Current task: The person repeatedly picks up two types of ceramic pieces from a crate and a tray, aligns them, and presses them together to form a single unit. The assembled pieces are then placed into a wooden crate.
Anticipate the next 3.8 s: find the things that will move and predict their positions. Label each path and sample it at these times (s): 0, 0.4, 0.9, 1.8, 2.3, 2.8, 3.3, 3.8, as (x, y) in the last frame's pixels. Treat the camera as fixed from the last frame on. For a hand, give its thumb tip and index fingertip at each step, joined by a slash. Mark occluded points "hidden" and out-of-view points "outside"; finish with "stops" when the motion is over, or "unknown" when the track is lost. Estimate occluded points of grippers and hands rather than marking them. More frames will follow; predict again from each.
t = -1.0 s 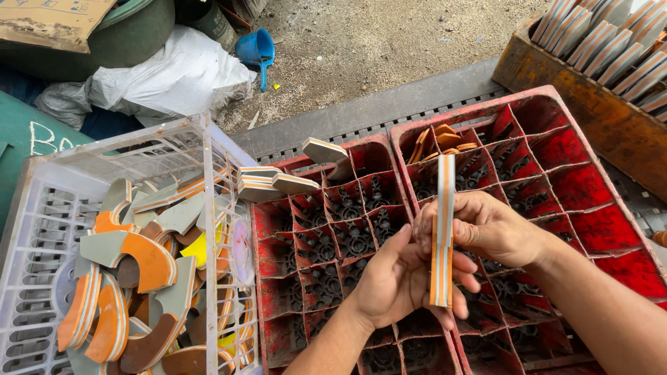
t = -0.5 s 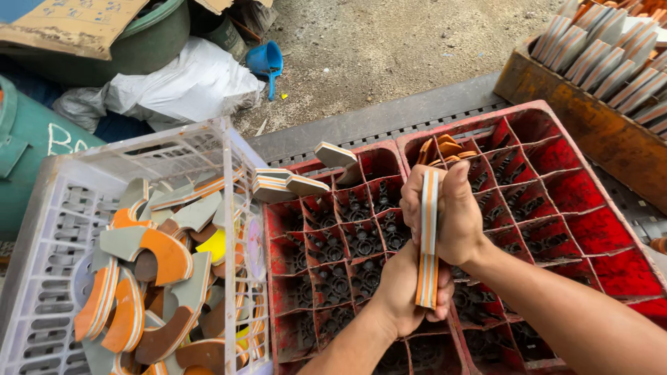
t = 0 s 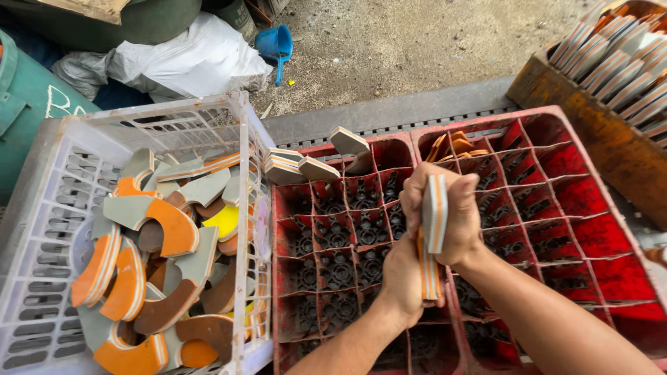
grey layered piece with orange curved end: (432, 237) (207, 221) (113, 214) stops
grey layered piece with striped edge: (355, 149) (355, 149) (355, 149) (375, 198) (395, 197) (398, 198) stops
left hand: (411, 222)/(441, 243) (149, 263)/(166, 238) (98, 259)/(28, 248) (380, 213)/(396, 205) (398, 208)/(405, 202) stops
right hand: (481, 181)/(419, 205) (525, 109)/(519, 125) (474, 145)/(483, 144) (381, 169)/(367, 165) (486, 153)/(482, 146) (480, 147)/(476, 142) (476, 147)/(467, 145) (495, 125)/(487, 123)

